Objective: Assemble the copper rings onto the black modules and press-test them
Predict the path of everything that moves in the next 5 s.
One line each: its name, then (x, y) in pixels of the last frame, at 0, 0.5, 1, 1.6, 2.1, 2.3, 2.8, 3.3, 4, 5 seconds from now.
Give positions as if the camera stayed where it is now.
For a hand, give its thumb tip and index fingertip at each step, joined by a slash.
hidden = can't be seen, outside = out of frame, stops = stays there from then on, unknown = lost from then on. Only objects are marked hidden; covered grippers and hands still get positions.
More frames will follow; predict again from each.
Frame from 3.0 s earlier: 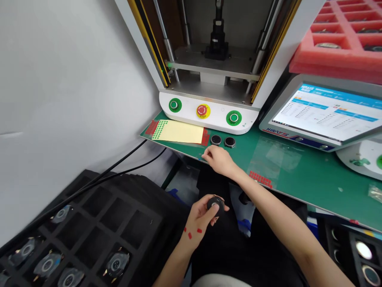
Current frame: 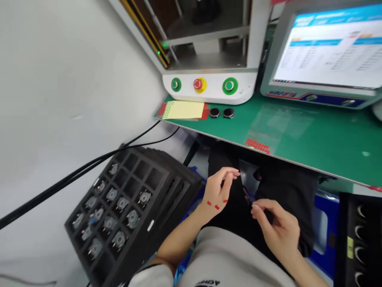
small clear protective film: (144, 197) hidden hidden (142, 198) (170, 179) (220, 146) (223, 134) (221, 131) (222, 134) (222, 134)
left hand: (233, 174)/(240, 175) (143, 195)/(148, 194) (141, 197)/(146, 192) (144, 199)/(139, 204) (171, 177)/(171, 182) (218, 146)/(217, 152) (221, 133)/(221, 140) (218, 145)/(221, 150) (111, 171)/(112, 175) (107, 166)/(108, 168)

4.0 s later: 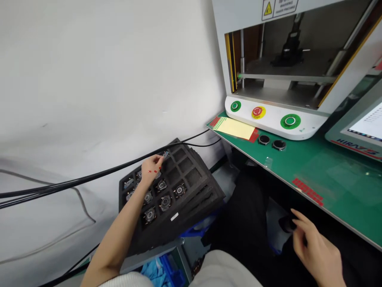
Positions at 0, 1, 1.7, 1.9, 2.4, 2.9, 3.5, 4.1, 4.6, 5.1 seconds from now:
clear protective film with blue tab: (164, 156) (162, 154) (287, 237) (300, 237) (302, 229) (299, 237) (298, 231) (294, 230) (294, 239) (292, 246)
left hand: (167, 156)/(166, 158) (168, 151)/(166, 152) (287, 233)/(282, 235) (296, 242)/(298, 236) (289, 234)/(304, 237) (286, 236)/(297, 244) (305, 240)/(295, 241) (293, 234)/(296, 242) (300, 245)/(294, 252) (291, 249)/(287, 254)
right hand: (300, 225)/(294, 221) (316, 250)/(311, 240) (291, 241)/(293, 243) (302, 237)/(302, 244) (308, 247)/(314, 242) (310, 251)/(307, 247) (315, 243)/(308, 250) (308, 244)/(308, 241) (298, 246)/(298, 255) (295, 256)/(296, 261)

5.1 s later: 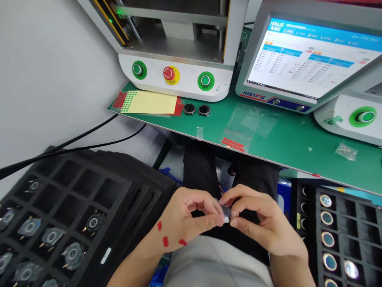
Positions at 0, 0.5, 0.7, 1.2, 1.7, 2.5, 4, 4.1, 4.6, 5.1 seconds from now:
black watch module with copper ring: (33, 186) (33, 186) (33, 186) (33, 186) (33, 186) (33, 186) (33, 186) (33, 186) (33, 186) (10, 194)
clear protective film with blue tab: (225, 213) (222, 197) (222, 197) (224, 205) (223, 197) (209, 136) (209, 141) stops
left hand: (225, 217)/(222, 226) (215, 200)/(219, 208) (217, 201)/(219, 209) (223, 207)/(220, 217) (220, 199)/(218, 206) (201, 175)/(199, 181) (208, 174)/(200, 200) (205, 170)/(195, 195) (12, 178)/(8, 203) (15, 184)/outside
right hand: (229, 220)/(230, 225) (224, 207)/(225, 205) (225, 205)/(226, 208) (228, 213)/(230, 219) (226, 204)/(219, 190) (206, 144)/(202, 141) (205, 209)/(203, 216) (205, 212)/(202, 219) (216, 204)/(214, 209) (214, 214)/(210, 219)

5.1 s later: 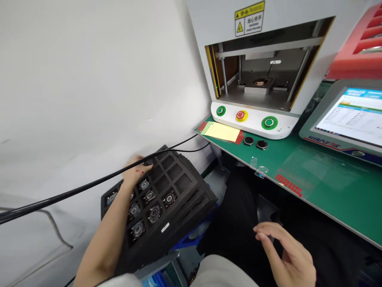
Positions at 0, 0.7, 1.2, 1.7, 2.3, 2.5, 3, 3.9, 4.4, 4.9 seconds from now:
black watch module with copper ring: (147, 163) (268, 235) (264, 253) (265, 255) (280, 250) (281, 252) (283, 255) (263, 215) (258, 223) (268, 241)
left hand: (158, 159)/(149, 161) (272, 242)/(279, 233) outside/(290, 232) outside/(292, 228) (292, 257)/(307, 230) (292, 256)/(308, 231) (294, 256)/(309, 235) (267, 203)/(286, 208) (268, 209)/(270, 220) (272, 222)/(282, 237)
right hand: (263, 235)/(261, 236) (285, 246)/(308, 229) (291, 258)/(285, 220) (295, 253)/(291, 225) (303, 256)/(304, 263) (304, 256)/(306, 265) (303, 257)/(306, 265) (321, 240)/(319, 244) (305, 253)/(305, 255) (290, 241)/(286, 237)

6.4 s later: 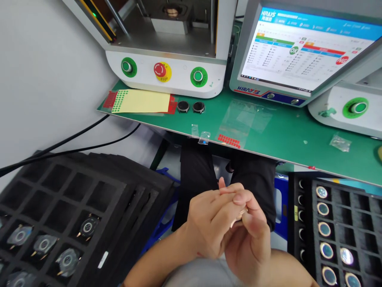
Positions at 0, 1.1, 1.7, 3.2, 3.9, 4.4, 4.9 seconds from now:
black watch module with copper ring: (238, 218) (234, 222) (282, 137) (279, 139) stops
black watch module with copper ring: (88, 227) (88, 227) (88, 227) (88, 227) (88, 227) (79, 232) (204, 209)
left hand: (244, 222)/(257, 204) (234, 194)/(239, 221) (230, 145)/(231, 172) (216, 187)/(210, 201) (81, 218)/(72, 234) (85, 229)/(84, 226) (209, 207)/(207, 203)
right hand: (247, 212)/(235, 207) (231, 242)/(251, 215) (272, 143)/(281, 133) (219, 214)/(216, 219) (232, 216)/(234, 218) (231, 221)/(232, 225) (237, 194)/(237, 202)

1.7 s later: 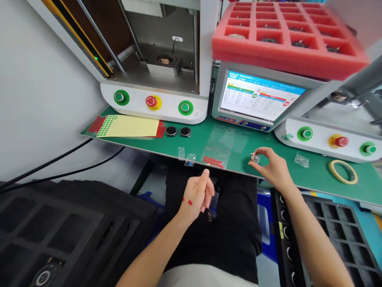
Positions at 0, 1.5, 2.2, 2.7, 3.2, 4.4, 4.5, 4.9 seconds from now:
black watch module with copper ring: (44, 276) (44, 276) (44, 276) (30, 286) (188, 232) (218, 254) (218, 248) (213, 245)
left hand: (211, 168)/(214, 193) (196, 208)/(192, 222) (39, 265)/outside (40, 280)/(38, 277) (193, 229)/(190, 226) (218, 282)/(235, 237) (218, 279)/(228, 228) (216, 272)/(220, 221)
right hand: (248, 163)/(255, 154) (200, 235)/(198, 240) (215, 238)/(216, 239) (214, 243)/(214, 246) (218, 214)/(217, 221) (226, 221)/(229, 218) (228, 221)/(231, 219) (217, 252)/(222, 258)

